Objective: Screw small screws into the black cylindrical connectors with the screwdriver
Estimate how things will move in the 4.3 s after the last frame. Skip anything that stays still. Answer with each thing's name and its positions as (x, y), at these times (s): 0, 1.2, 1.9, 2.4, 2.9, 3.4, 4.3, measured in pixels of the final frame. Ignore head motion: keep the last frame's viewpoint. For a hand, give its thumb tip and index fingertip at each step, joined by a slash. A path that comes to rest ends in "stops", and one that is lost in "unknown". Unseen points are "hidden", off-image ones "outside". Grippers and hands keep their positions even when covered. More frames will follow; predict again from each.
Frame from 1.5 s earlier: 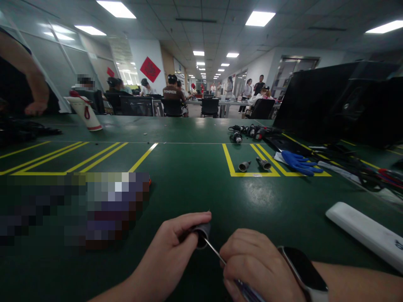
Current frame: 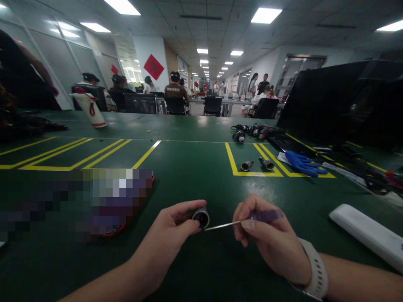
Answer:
purple-handled screwdriver: (247, 220) (238, 266) (239, 269) (239, 270) (238, 268) (230, 246) (266, 169)
black cylindrical connector: (201, 218) (199, 224) (199, 224) (199, 226) (200, 227) (203, 230) (259, 161)
left hand: (204, 221)/(208, 202) (206, 220)/(212, 208) (204, 221)/(211, 207) (204, 223)/(212, 208) (204, 222)/(213, 208) (210, 230)/(214, 210) (210, 242)/(214, 213)
right hand: (243, 226)/(243, 225) (237, 262)/(225, 271) (235, 260)/(224, 269) (233, 263)/(225, 273) (234, 264)/(223, 273) (230, 268)/(219, 266) (261, 167)/(257, 165)

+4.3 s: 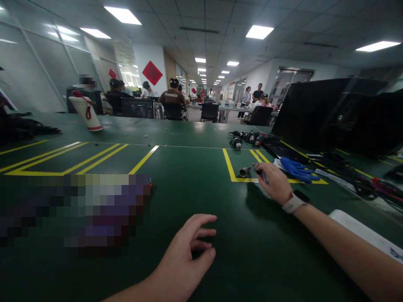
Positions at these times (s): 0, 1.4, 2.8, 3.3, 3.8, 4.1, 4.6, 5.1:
purple-handled screwdriver: (263, 175) (219, 235) (227, 224) (225, 228) (227, 232) (226, 235) (231, 220) (225, 265)
black cylindrical connector: (258, 168) (229, 157) stops
black cylindrical connector: (245, 172) (200, 243) (183, 214) (176, 207) (180, 216) (181, 220) (182, 223) (181, 232)
small black screw: hidden hidden (198, 253) (198, 253) (198, 253) (198, 253) (196, 238) hidden
left hand: (211, 251)/(215, 221) (203, 260)/(218, 220) (178, 222)/(187, 215) (182, 217)/(184, 197) (185, 222)/(190, 204) (187, 225)/(192, 208) (188, 229)/(194, 209) (190, 235)/(196, 218)
right hand: (259, 174)/(255, 172) (218, 249)/(209, 241) (221, 223)/(217, 229) (218, 229)/(216, 236) (220, 231)/(219, 242) (219, 235)/(218, 248) (228, 217)/(221, 224) (213, 272)/(201, 260)

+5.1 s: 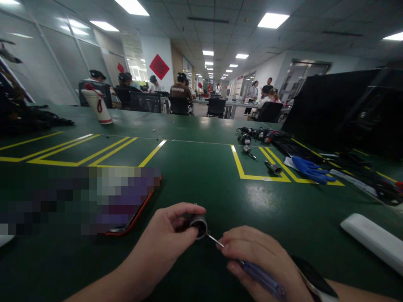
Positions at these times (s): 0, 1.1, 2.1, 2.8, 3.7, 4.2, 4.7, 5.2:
purple-handled screwdriver: (242, 263) (234, 227) (242, 252) (252, 239) (237, 218) (240, 252) (241, 261) (242, 265)
black cylindrical connector: (198, 226) (193, 220) (199, 225) (194, 220) (193, 215) (199, 224) (201, 227) (201, 230)
small black screw: (206, 230) (206, 230) (206, 230) (206, 230) (205, 243) hidden hidden hidden
left hand: (202, 229)/(207, 213) (199, 217)/(201, 208) (206, 225)/(208, 211) (201, 221)/(204, 207) (197, 216)/(200, 201) (202, 224)/(207, 212) (203, 228)/(209, 215) (201, 228)/(210, 217)
right hand: (229, 268)/(218, 256) (229, 227)/(225, 235) (234, 257)/(222, 246) (236, 241)/(228, 243) (235, 210)/(231, 221) (233, 257)/(218, 246) (233, 263)/(221, 254) (234, 266)/(223, 257)

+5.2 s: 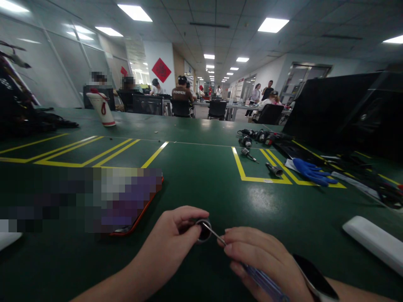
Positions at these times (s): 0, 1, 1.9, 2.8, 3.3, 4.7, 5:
purple-handled screwdriver: (244, 264) (243, 252) (239, 275) (237, 235) (240, 227) (235, 211) (233, 212)
black cylindrical connector: (203, 230) (203, 226) (201, 232) (203, 208) stops
left hand: (204, 228)/(212, 218) (205, 227)/(212, 213) (203, 227)/(214, 222) (204, 215)/(210, 203) (214, 213)/(209, 211) stops
right hand: (236, 265)/(226, 256) (236, 254)/(223, 246) (231, 277)/(221, 265) (238, 246)/(228, 247) (239, 232)/(235, 237) (233, 212)/(232, 218) (233, 214)/(231, 219)

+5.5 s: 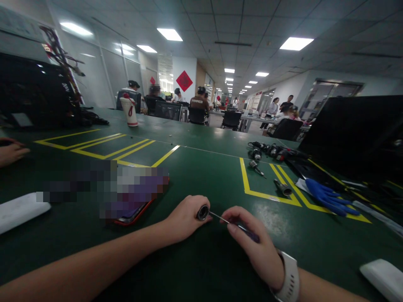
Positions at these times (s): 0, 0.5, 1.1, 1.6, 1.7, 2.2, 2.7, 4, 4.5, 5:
purple-handled screwdriver: (236, 226) (227, 220) (226, 220) (226, 221) (226, 220) (232, 227) (231, 226) (234, 225) (232, 225) (233, 231)
right hand: (229, 225)/(223, 225) (233, 220)/(226, 224) (232, 221)/(224, 223) (231, 224)/(224, 228) (231, 222)/(225, 224) (230, 230)/(223, 234) (231, 227)/(224, 231) (232, 227)/(225, 232) (233, 227)/(224, 231) (230, 231)/(222, 236)

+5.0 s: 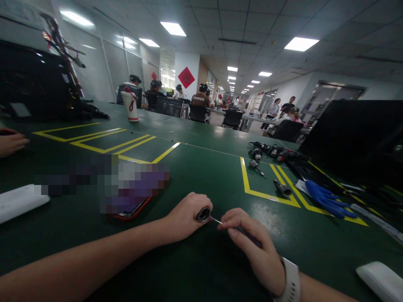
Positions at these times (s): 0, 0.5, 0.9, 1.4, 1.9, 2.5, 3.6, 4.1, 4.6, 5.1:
right hand: (231, 229)/(222, 233) (232, 226)/(225, 230) (233, 226)/(225, 230) (231, 224)/(223, 228) (230, 228)/(222, 232) (230, 224)/(223, 228) (230, 230)/(221, 232) (231, 225)/(223, 226) stops

